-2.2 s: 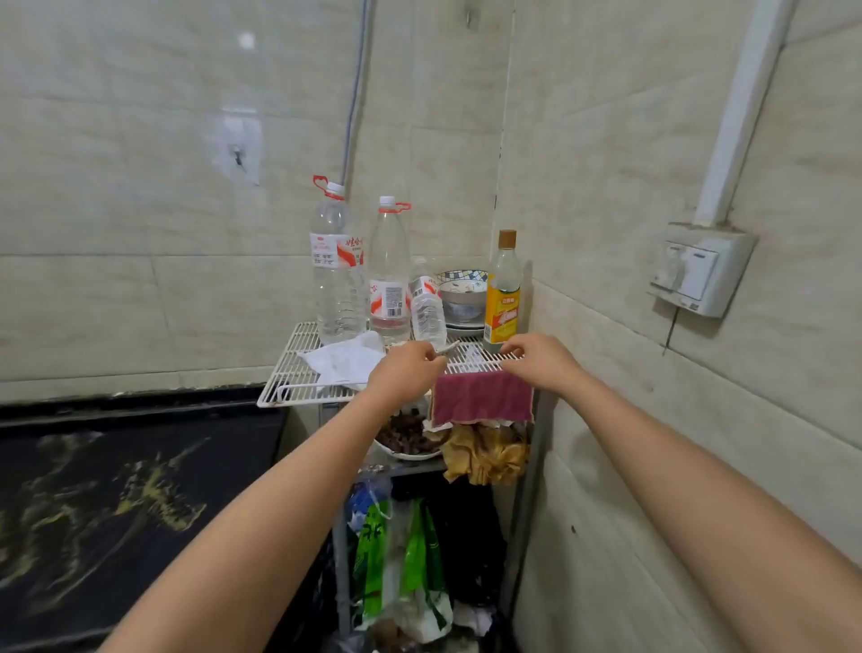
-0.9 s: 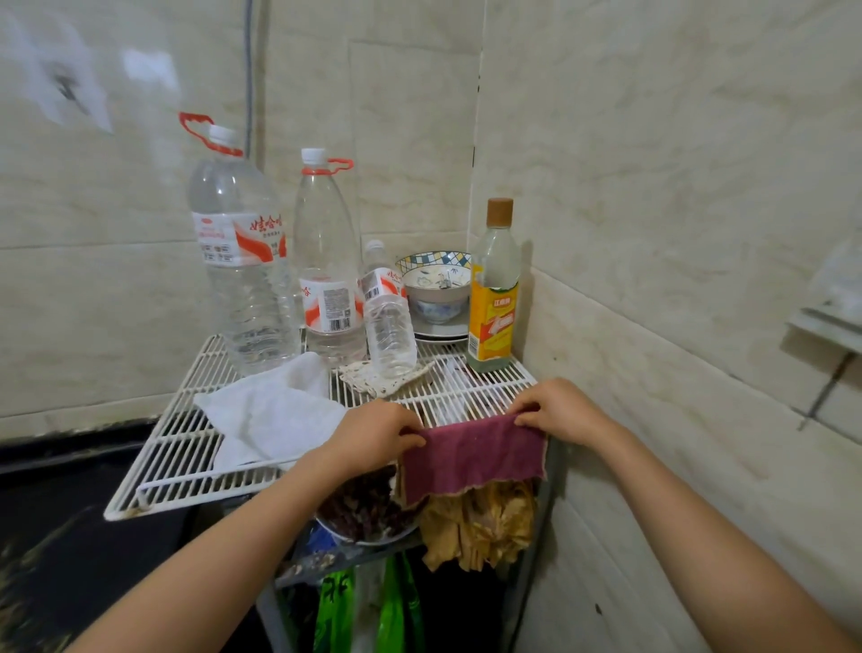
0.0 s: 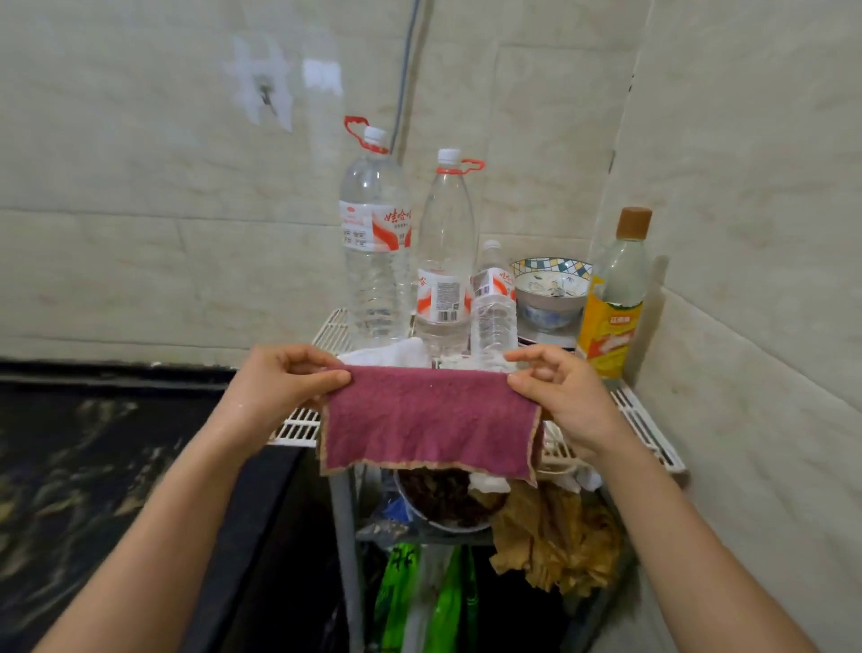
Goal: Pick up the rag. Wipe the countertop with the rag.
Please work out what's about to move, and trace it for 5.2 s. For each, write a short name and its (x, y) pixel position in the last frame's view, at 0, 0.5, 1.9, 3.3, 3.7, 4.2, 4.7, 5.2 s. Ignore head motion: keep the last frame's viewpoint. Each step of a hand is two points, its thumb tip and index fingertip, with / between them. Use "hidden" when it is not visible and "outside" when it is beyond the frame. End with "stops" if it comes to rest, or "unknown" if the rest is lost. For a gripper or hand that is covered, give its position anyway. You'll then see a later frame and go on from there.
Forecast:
maroon rag: (430, 419) (199, 608) (138, 603) (281, 399) (257, 451) outside (250, 504) (258, 432)
left hand: (348, 376)/(347, 372) (116, 573)/(105, 616) (8, 568)/(58, 570) outside outside outside outside outside
right hand: (504, 379)/(503, 359) (224, 537)/(205, 526) (178, 554)/(99, 590) (256, 408)/(276, 397) (218, 462)/(246, 451) outside/(112, 634) (205, 502)/(237, 500) (227, 439)/(251, 428)

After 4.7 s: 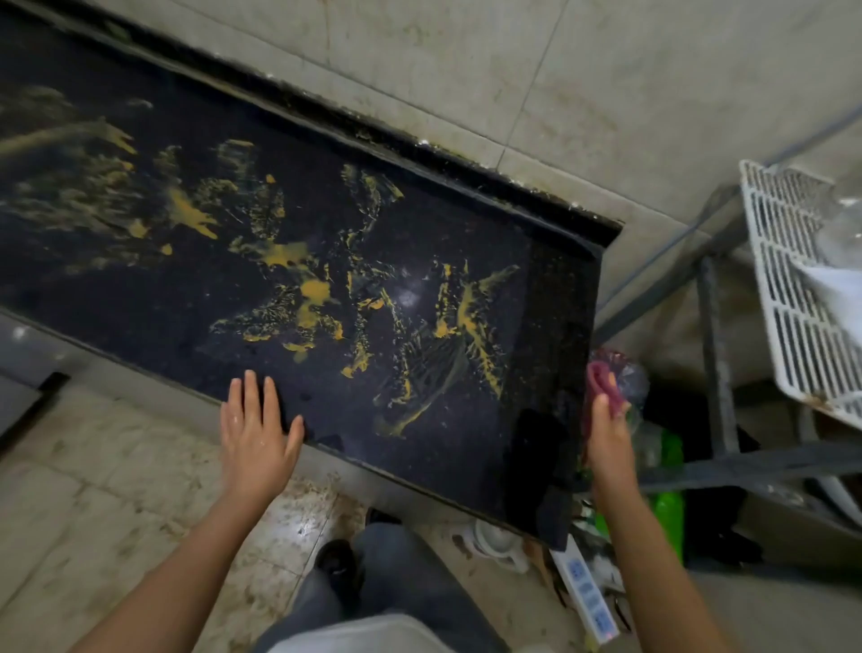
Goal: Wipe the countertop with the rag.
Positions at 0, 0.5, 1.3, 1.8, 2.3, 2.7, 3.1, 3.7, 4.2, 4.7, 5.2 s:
maroon rag: (603, 393) (534, 275) (511, 293) (482, 470) (535, 397) (534, 297) (491, 219) (490, 265) (445, 451) (564, 361) (513, 318)
left hand: (299, 416)/(266, 393) (280, 386)/(226, 386) (275, 396)/(223, 373) (277, 394)/(229, 372) (225, 375)/(187, 342) (210, 340)/(170, 318) (216, 328)/(183, 323) (215, 326)/(188, 320) (222, 335)/(192, 314) (215, 355)/(201, 321) (211, 333)/(200, 319)
right hand: (592, 389)/(593, 385) (517, 280)/(530, 271) (495, 306)/(508, 291) (454, 474)/(457, 459) (567, 373)/(540, 373) (512, 299)/(531, 291) (472, 226)/(484, 219) (475, 275)/(479, 260) (409, 467)/(465, 440) (567, 344)/(573, 348) (484, 323)/(507, 309)

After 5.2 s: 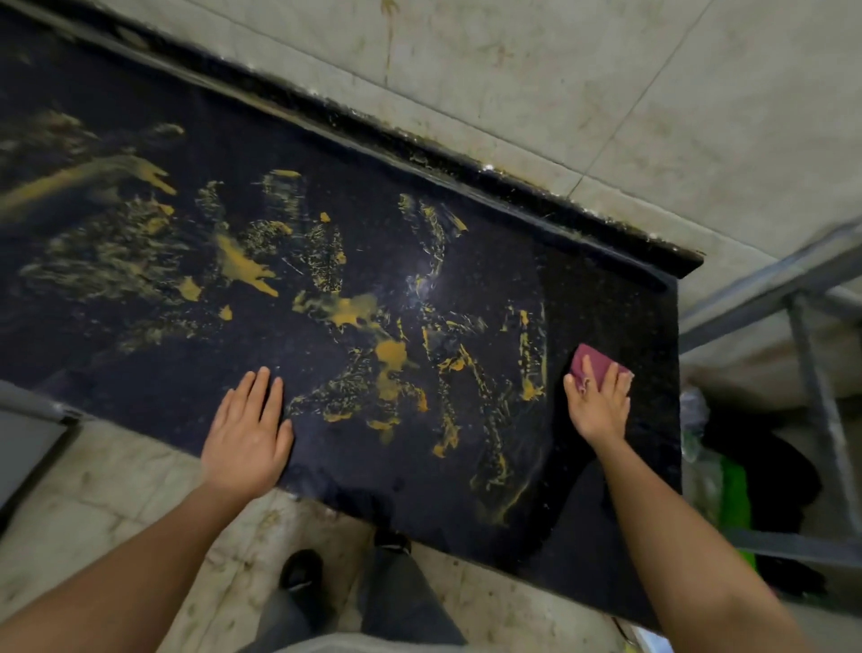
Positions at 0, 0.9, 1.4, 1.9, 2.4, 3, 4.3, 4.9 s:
maroon rag: (598, 370) (536, 249) (551, 394) (510, 574) (618, 483) (540, 260) (489, 531) (537, 530)
left hand: (287, 413)/(267, 389) (287, 404)/(261, 386) (287, 413)/(271, 376) (284, 421)/(272, 380) (289, 413)/(275, 371) (287, 403)/(266, 386) (286, 424)/(272, 382) (288, 421)/(274, 379)
right hand: (567, 377)/(588, 357) (520, 264)/(525, 247) (530, 410)/(539, 382) (488, 618)/(515, 541) (640, 460)/(621, 457) (522, 262)/(535, 255) (460, 567)/(489, 496) (568, 496)/(531, 499)

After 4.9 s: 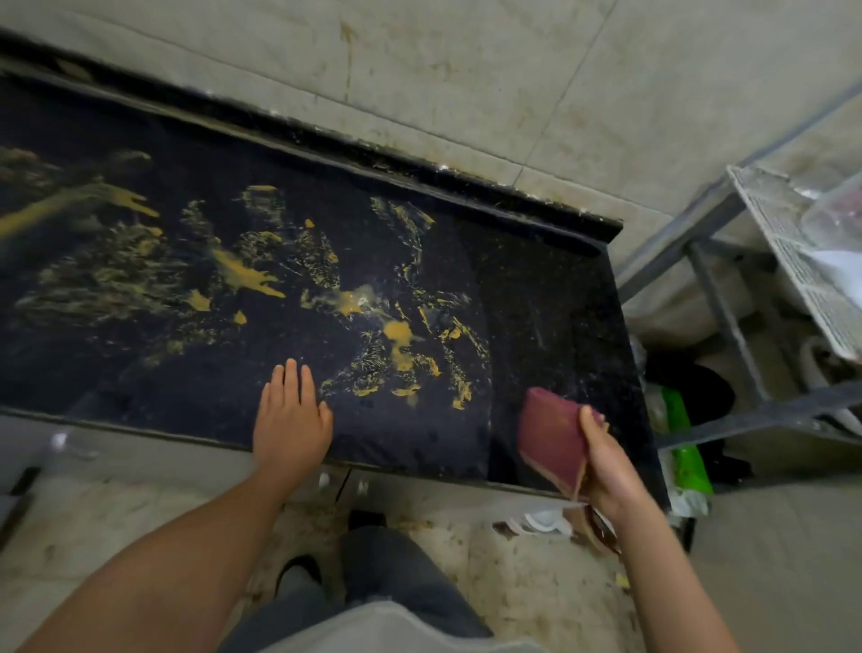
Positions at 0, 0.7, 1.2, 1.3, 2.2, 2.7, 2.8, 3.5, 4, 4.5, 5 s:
maroon rag: (556, 439) (475, 260) (442, 207) (445, 214) (482, 467) (521, 471) (538, 426) (473, 233) (449, 228) (447, 354) (408, 483)
left hand: (319, 405)/(297, 371) (318, 395)/(291, 383) (320, 384)/(292, 377) (320, 384)/(292, 380) (288, 404)/(279, 374) (260, 395)/(254, 361) (259, 395)/(254, 359) (255, 379)/(249, 370) (256, 379)/(245, 374) (259, 404)/(249, 387) (261, 383)/(262, 349)
right hand: (574, 406)/(546, 418) (470, 256)/(476, 251) (430, 215)/(438, 205) (439, 222)/(447, 215) (463, 485)/(478, 451) (537, 456)/(529, 455) (541, 424)/(542, 415) (469, 227)/(480, 236) (441, 238)/(454, 240) (423, 355)/(448, 358) (370, 494)/(418, 471)

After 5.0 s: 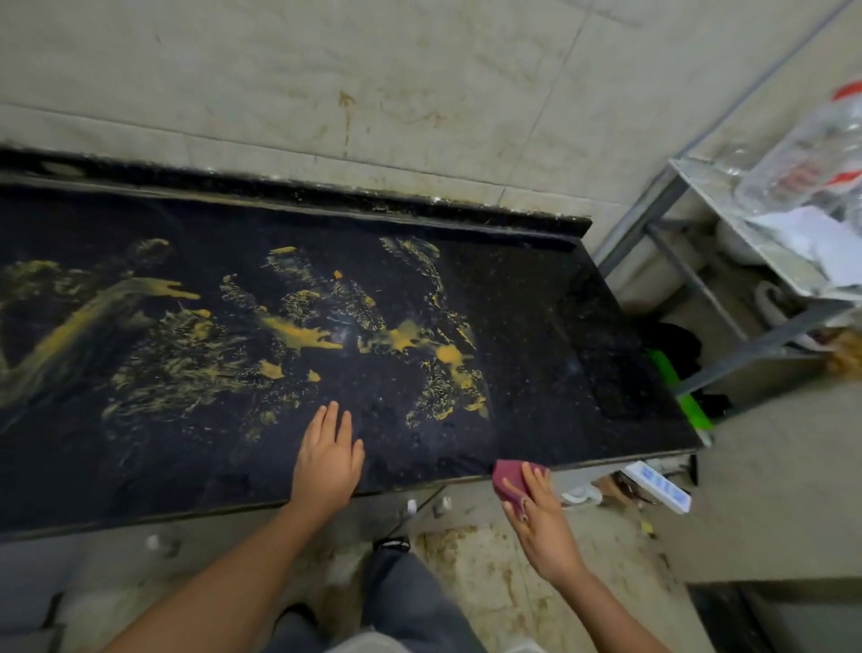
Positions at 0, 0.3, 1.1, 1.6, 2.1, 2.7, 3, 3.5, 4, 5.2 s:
maroon rag: (516, 481) (541, 466) (482, 281) (429, 230) (466, 280) (511, 441) (500, 473) (539, 386) (482, 244) (515, 451)
left hand: (359, 430)/(344, 399) (343, 430)/(336, 401) (338, 426)/(315, 431) (336, 431)/(313, 419) (339, 423)/(310, 431) (342, 430)/(316, 444) (341, 444)/(315, 447) (340, 431)/(319, 450) (340, 428)/(313, 434) (345, 425)/(313, 440)
right hand: (503, 497)/(509, 471) (554, 443)/(540, 464) (465, 287)/(474, 278) (414, 241)/(416, 232) (454, 297)/(451, 283) (500, 453)/(496, 461) (507, 470)/(492, 473) (573, 367)/(539, 367) (483, 251)/(480, 244) (517, 453)/(501, 456)

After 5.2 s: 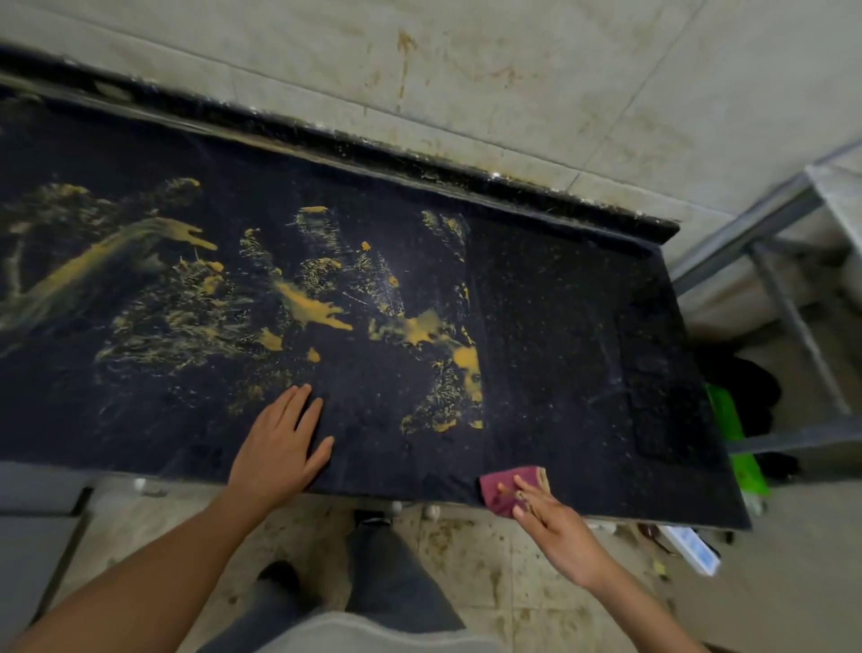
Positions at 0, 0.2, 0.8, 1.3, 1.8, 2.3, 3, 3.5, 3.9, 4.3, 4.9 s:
maroon rag: (512, 491) (517, 523) (520, 261) (436, 195) (475, 284) (480, 502) (531, 404) (475, 226) (435, 207) (449, 244) (480, 437)
left hand: (331, 418)/(302, 422) (332, 418)/(304, 423) (327, 415)/(303, 414) (325, 421)/(306, 401) (328, 419)/(302, 416) (332, 432)/(315, 400) (333, 425)/(314, 400) (327, 423)/(307, 409) (327, 423)/(308, 402) (327, 424)/(304, 408) (329, 425)/(305, 429)
right hand: (510, 503)/(499, 487) (516, 511)/(511, 536) (521, 246)/(511, 251) (434, 186)/(425, 197) (475, 287)/(471, 283) (474, 510)/(463, 504) (552, 370)/(541, 374) (479, 228)/(471, 221) (436, 196)/(430, 207) (443, 255)/(443, 245) (468, 453)/(464, 436)

